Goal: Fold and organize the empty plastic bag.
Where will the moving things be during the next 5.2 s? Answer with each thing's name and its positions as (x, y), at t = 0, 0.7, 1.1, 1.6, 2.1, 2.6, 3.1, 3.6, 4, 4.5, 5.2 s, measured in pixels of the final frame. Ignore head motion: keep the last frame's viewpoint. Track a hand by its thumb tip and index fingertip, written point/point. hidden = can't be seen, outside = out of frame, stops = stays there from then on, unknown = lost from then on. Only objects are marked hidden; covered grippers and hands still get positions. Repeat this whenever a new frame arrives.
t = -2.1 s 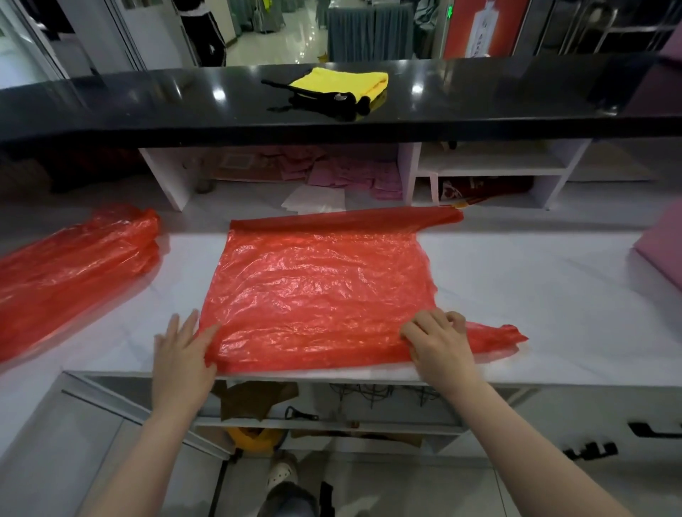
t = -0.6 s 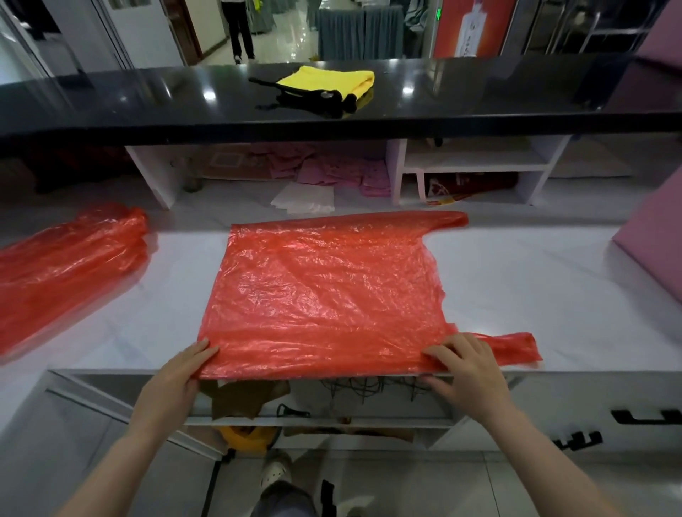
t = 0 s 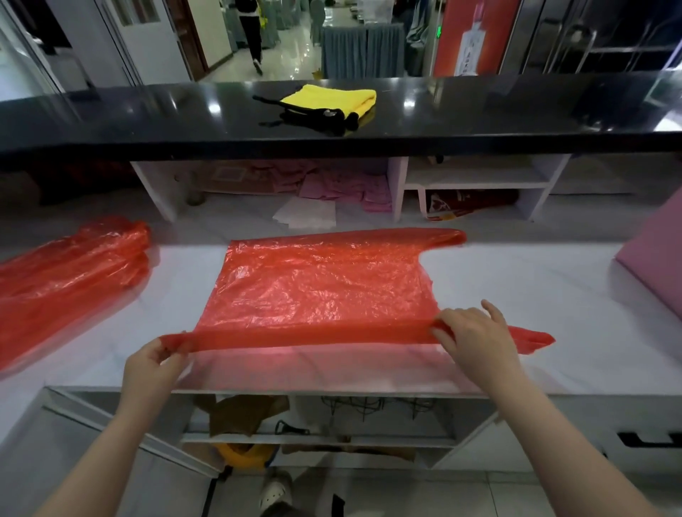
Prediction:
red plastic bag: (325, 290) (277, 284) (253, 277) (252, 267) (262, 273) (266, 268) (264, 269) (267, 271) (272, 271) (269, 269) (269, 284)
left hand: (186, 342)/(190, 337) (131, 307)/(143, 313) (121, 288)/(139, 300) (141, 281)/(147, 284) (157, 286)/(152, 261) (166, 292)/(167, 272) (217, 263)/(203, 242) (214, 267)/(199, 247) (214, 267)/(200, 248) (216, 268)/(200, 250) (189, 300)/(192, 283)
right hand: (436, 327)/(440, 327) (372, 312)/(390, 288) (354, 280)/(355, 292) (350, 262)/(347, 259) (350, 258)/(364, 253) (348, 248)/(360, 250) (250, 261)/(261, 232) (256, 256)/(265, 238) (338, 236)/(353, 223) (288, 256)/(300, 236) (288, 276)/(298, 253)

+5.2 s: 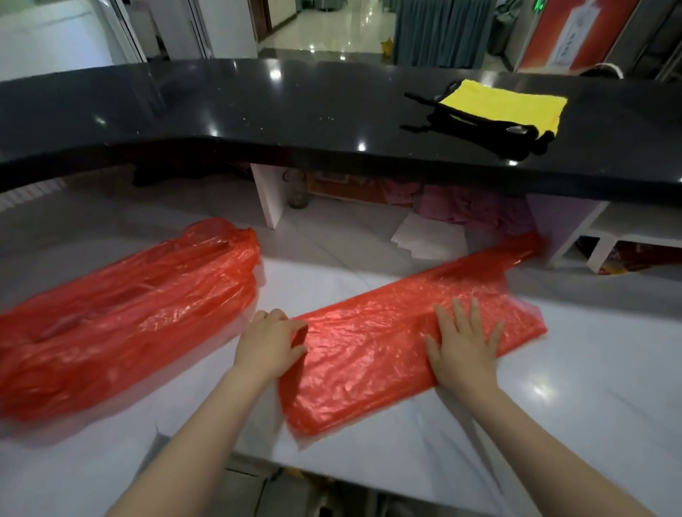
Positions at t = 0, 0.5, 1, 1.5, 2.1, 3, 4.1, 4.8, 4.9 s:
red plastic bag: (403, 337) (451, 368) (487, 408) (498, 405) (480, 391) (485, 388) (487, 379) (481, 385) (483, 384)
left hand: (307, 342)/(307, 316) (355, 413)/(363, 370) (427, 501)/(406, 422) (384, 486)/(418, 470) (388, 465)/(392, 454) (395, 475)/(434, 450) (402, 422)/(398, 449) (414, 437)/(408, 424) (440, 456)/(448, 421)
right hand: (427, 331)/(437, 300) (431, 417)/(440, 373) outside/(451, 487) outside/(500, 484) outside/(500, 463) outside (546, 456)/(546, 479) (529, 452)/(537, 469) (529, 452)/(537, 465)

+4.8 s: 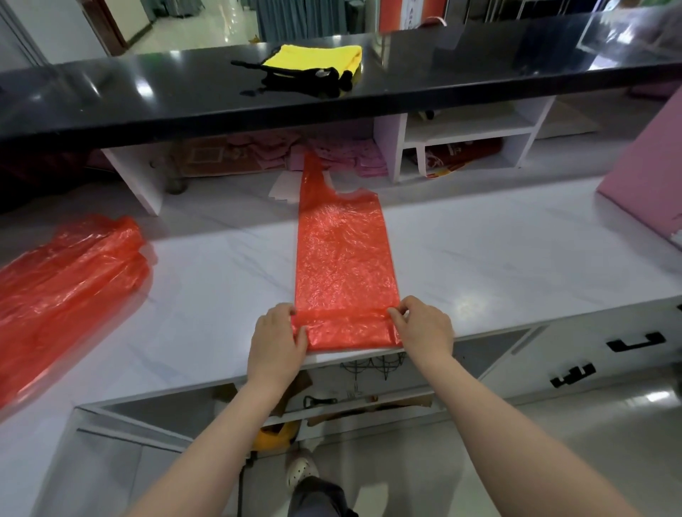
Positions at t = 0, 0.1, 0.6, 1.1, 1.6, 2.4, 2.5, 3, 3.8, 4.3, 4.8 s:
left hand: (305, 324)/(298, 317) (324, 328)/(325, 301) (358, 341)/(356, 304) (358, 353)/(354, 297) (320, 355)/(316, 321) (298, 315)/(287, 300) (296, 315)/(285, 302) (329, 343)/(330, 304) (331, 349)/(323, 307) (329, 355)/(318, 315) (313, 312)/(317, 321)
right hand: (388, 303)/(399, 314) (388, 302)/(399, 312) (398, 303)/(403, 295) (400, 357)/(383, 312) (405, 327)/(388, 313) (396, 300)/(398, 288) (395, 297)/(394, 290) (393, 295)/(398, 287) (386, 355)/(378, 300) (406, 311)/(404, 317) (406, 310)/(414, 286)

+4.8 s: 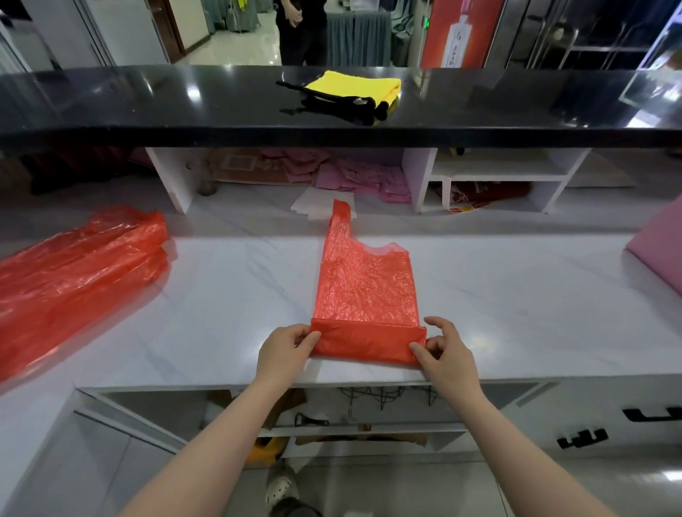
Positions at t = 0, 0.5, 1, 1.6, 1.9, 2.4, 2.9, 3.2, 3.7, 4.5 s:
left hand: (317, 331)/(320, 340) (321, 338)/(316, 304) (337, 360)/(326, 318) (312, 353)/(317, 339) (316, 341)/(310, 321) (341, 338)/(350, 305) (360, 347)/(353, 306) (353, 350)/(344, 306) (330, 321)/(322, 306) (348, 333)/(347, 300)
right hand: (411, 343)/(423, 320) (410, 339)/(418, 318) (391, 374)/(407, 331) (416, 340)/(417, 349) (411, 333)/(423, 314) (410, 333)/(406, 315) (401, 361)/(405, 321) (420, 341)/(406, 325) (416, 308)/(417, 309) (390, 334)/(390, 299)

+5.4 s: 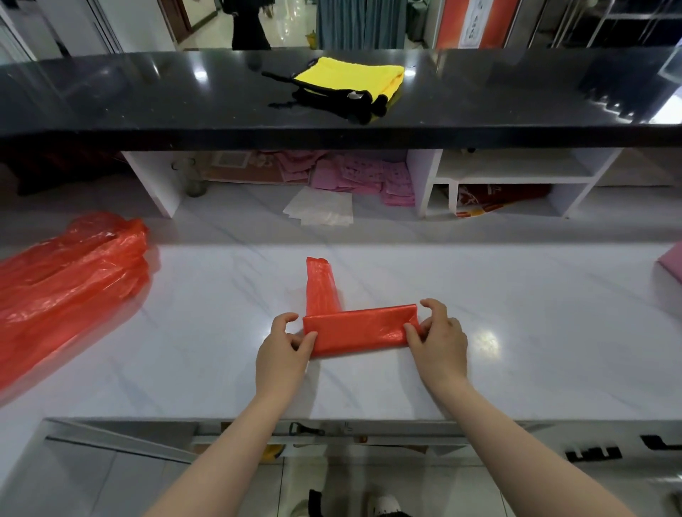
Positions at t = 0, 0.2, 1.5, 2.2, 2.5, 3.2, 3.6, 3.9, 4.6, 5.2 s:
red plastic bag: (358, 328) (359, 330) (359, 336) (361, 332) (363, 325) (357, 319) (375, 311) stops
red plastic bag: (62, 290) (62, 290) (62, 290) (62, 290) (62, 290) (62, 290) (62, 290) (62, 290) outside outside
left hand: (312, 330)/(298, 316) (314, 326)/(296, 312) (321, 363)/(327, 332) (318, 329)/(308, 309) (322, 337)/(344, 298) (348, 341)/(330, 296) (221, 340)/(205, 309) (64, 413)/(44, 386) outside outside
right hand: (407, 323)/(420, 302) (411, 326)/(412, 310) (415, 336)/(401, 327) (414, 323)/(406, 317) (389, 331)/(388, 303) (368, 339)/(363, 304) (278, 320)/(266, 300) (145, 356)/(134, 341) (26, 319)/(26, 321) outside

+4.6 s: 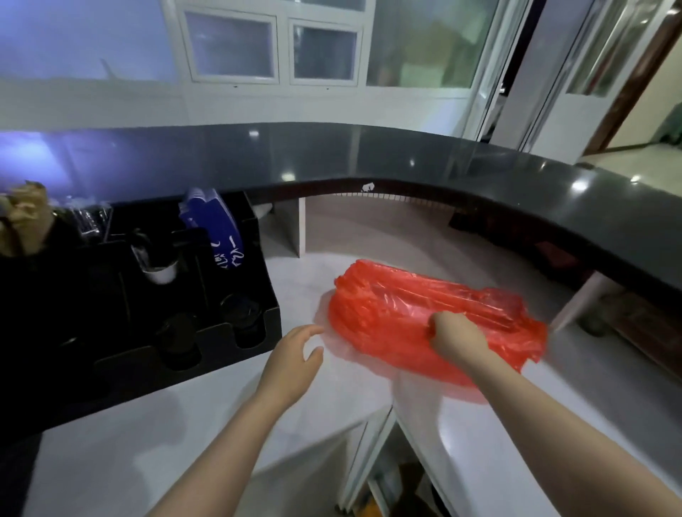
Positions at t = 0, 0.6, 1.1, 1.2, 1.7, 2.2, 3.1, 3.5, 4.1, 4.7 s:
red plastic bag: (428, 318) (427, 297) (430, 356) (424, 349) (416, 332) (419, 329) (417, 339) (432, 347) (440, 327) (461, 341)
left hand: (318, 347)/(324, 327) (393, 326)/(380, 316) (423, 385)/(410, 348) (409, 377)/(398, 348) (358, 339)/(357, 341) (334, 337)/(338, 339) (310, 338)/(317, 344) (342, 372)/(342, 344) (313, 344)/(322, 328) (351, 367)/(363, 324)
right hand: (439, 333)/(434, 332) (463, 261)/(442, 267) (456, 310)/(448, 297) (446, 347)/(459, 310) (542, 388)/(524, 365) (513, 391)/(504, 384) (616, 412)/(618, 400) (612, 427)/(627, 419) (675, 450)/outside (639, 453)/outside

